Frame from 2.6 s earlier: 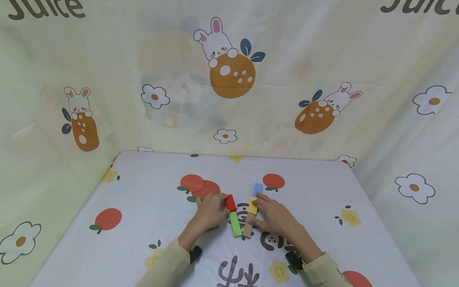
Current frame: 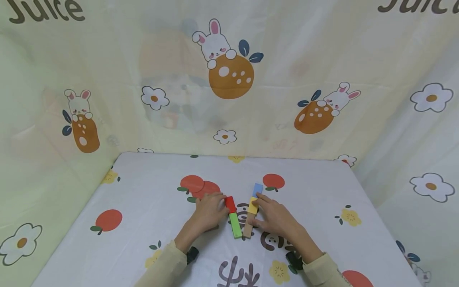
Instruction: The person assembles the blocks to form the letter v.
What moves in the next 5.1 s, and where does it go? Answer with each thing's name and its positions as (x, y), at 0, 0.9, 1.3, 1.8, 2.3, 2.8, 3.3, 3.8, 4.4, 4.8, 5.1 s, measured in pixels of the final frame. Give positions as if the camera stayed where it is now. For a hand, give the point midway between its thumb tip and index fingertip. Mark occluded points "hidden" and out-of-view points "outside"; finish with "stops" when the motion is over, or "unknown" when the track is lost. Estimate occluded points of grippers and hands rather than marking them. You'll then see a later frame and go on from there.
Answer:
dark brown wooden block: (210, 227) (210, 227) (209, 226) (209, 226) (210, 225) (212, 224) (219, 219) (216, 205) (218, 191) (220, 188) (223, 187)
left hand: (235, 201) (221, 220) (220, 221) (220, 220) (221, 219) (221, 221) (226, 217) (225, 204) (226, 191) (228, 188) (230, 187)

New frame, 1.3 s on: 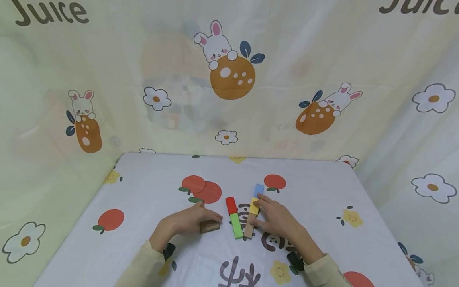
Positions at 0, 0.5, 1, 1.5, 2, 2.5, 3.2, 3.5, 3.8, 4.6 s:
dark brown wooden block: (210, 226) (210, 226) (212, 225) (213, 224) (220, 219) (217, 205) (220, 192) (221, 189) (224, 188) (228, 189)
left hand: (222, 222) (221, 221) (222, 219) (222, 221) (227, 218) (227, 204) (228, 191) (229, 188) (231, 187) (236, 188)

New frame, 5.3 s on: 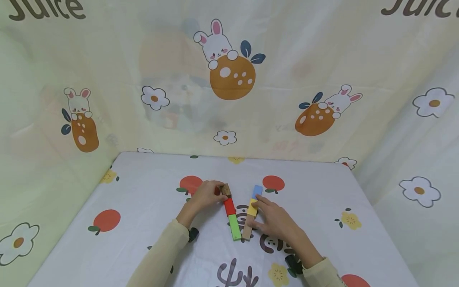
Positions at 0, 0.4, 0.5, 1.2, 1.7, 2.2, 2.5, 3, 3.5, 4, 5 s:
left hand: (234, 190) (234, 190) (234, 190) (234, 191) (234, 190) (234, 190) (235, 190) (230, 187) (230, 193) (228, 199) unknown

